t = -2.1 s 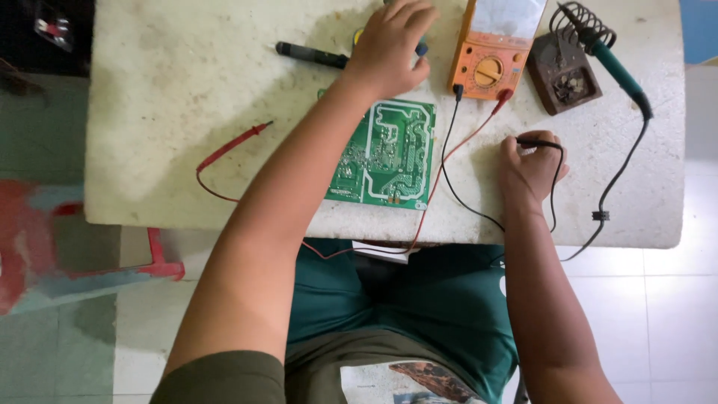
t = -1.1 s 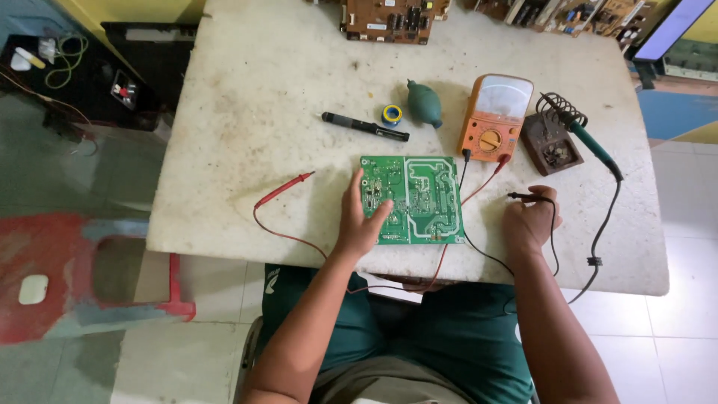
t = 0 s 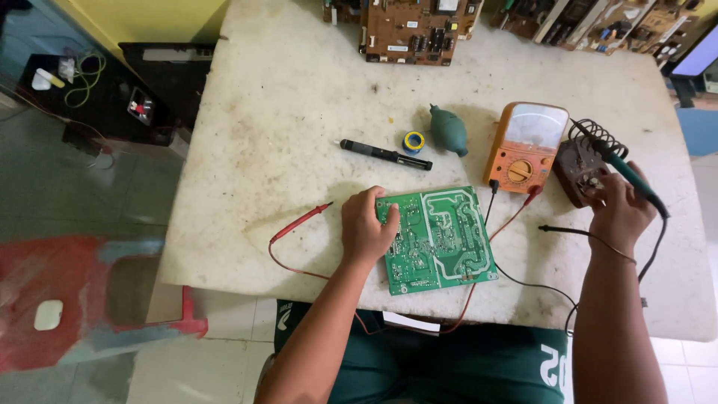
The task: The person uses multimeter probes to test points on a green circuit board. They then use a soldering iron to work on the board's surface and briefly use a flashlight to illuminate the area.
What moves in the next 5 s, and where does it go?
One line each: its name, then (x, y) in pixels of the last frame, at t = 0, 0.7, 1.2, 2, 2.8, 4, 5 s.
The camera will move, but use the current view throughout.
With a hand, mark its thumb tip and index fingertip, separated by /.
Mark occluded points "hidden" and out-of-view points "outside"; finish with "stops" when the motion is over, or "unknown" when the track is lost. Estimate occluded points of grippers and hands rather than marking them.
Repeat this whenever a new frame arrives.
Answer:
teal soldering iron: (628, 173) (635, 176) (668, 193) (652, 189) (674, 195) (632, 186) (696, 233)
right hand: (608, 175)/(629, 162) (619, 161)/(612, 160) (678, 203)/(683, 194) (644, 178)/(640, 171) (668, 187)/(670, 183) (518, 262)/(543, 242) outside

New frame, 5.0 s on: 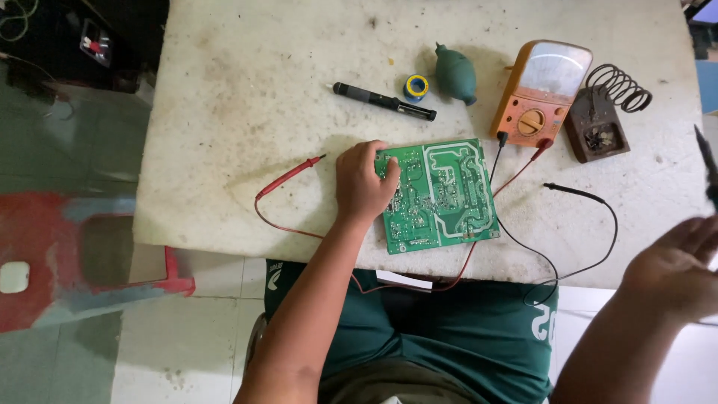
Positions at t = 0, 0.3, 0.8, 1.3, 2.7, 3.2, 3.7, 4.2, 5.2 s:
teal soldering iron: (712, 191) (548, 222) (540, 218) (535, 217) (531, 221) (530, 220) (529, 219) (532, 222) (516, 226)
right hand: outside (574, 240)/(574, 231) (539, 221)/(551, 221) (535, 219)/(545, 219) (531, 223)/(540, 222) (531, 222)/(539, 221) (533, 222)/(538, 220) (540, 225)/(544, 222) (524, 227)/(528, 223)

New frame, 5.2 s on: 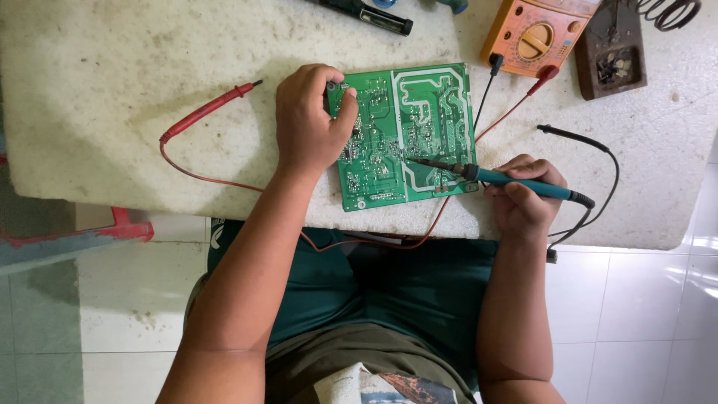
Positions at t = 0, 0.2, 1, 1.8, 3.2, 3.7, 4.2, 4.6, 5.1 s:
teal soldering iron: (497, 178) (497, 179) (497, 178) (492, 187) (491, 187) (496, 191) stops
right hand: (507, 183)/(512, 177) (506, 183)/(512, 177) (506, 183)/(512, 177) (503, 192)/(505, 182) (502, 191)/(504, 182) (512, 197)/(511, 186) stops

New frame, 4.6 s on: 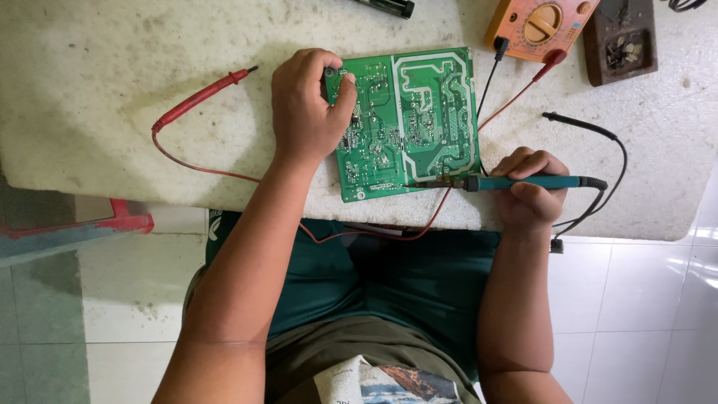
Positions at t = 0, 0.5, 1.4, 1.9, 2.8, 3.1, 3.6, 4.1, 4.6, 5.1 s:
teal soldering iron: (499, 183) (500, 183) (552, 178) (543, 175) (540, 174) (539, 173) (539, 173) (539, 173) (544, 179) (543, 178)
right hand: (515, 189)/(514, 176) (515, 189)/(514, 176) (562, 183)/(569, 178) (550, 178)/(555, 175) (546, 178)/(553, 175) (547, 179)/(553, 176) (546, 178)/(553, 175) (547, 178)/(553, 175) (552, 185)/(557, 180) (551, 182)/(557, 179)

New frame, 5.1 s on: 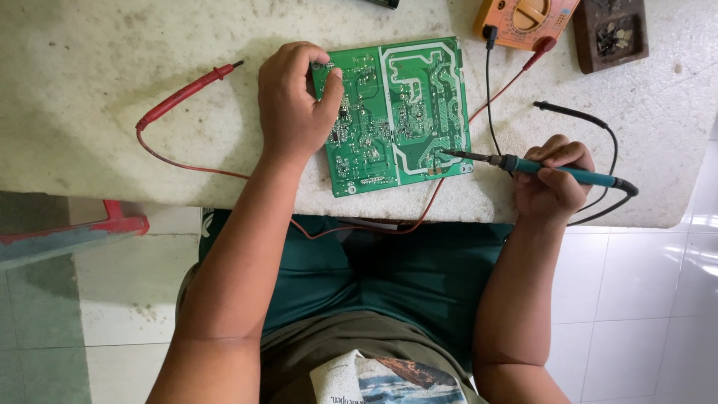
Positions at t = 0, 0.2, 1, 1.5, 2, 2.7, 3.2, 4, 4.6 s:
black desoldering pump: hidden hidden hidden hidden outside outside outside (232, 26) (235, 36)
left hand: (333, 70)/(327, 66) (334, 70)/(327, 65) (333, 69)/(326, 65) (334, 71)/(326, 65) (333, 68)/(325, 63) (331, 63)/(324, 54) outside outside/(280, 22) outside/(292, 30)
right hand: (543, 172)/(549, 168) (542, 173)/(548, 168) (543, 171)/(548, 168) (547, 173)/(550, 168) (559, 167)/(548, 165) (563, 167)/(553, 165) (570, 168)/(561, 163) stops

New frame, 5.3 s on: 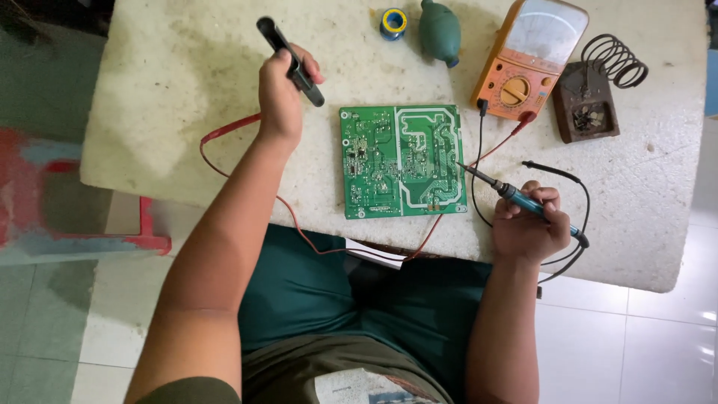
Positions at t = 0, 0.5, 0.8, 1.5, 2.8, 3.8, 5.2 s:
teal soldering iron: (524, 202) (500, 195) (506, 195) (508, 194) (486, 189) stops
black desoldering pump: (291, 62) (269, 108) (247, 104) (267, 136) (335, 116) (327, 118) (326, 121)
left hand: (284, 55)/(311, 72) (265, 90)/(271, 96) (237, 97)/(265, 100) (264, 129)/(289, 151) (333, 116)/(323, 109) (339, 124)/(330, 118) (350, 129)/(339, 122)
right hand: (547, 209)/(538, 198) (514, 206)/(509, 195) (524, 206)/(516, 195) (528, 204)/(518, 193) (486, 192)/(496, 190) stops

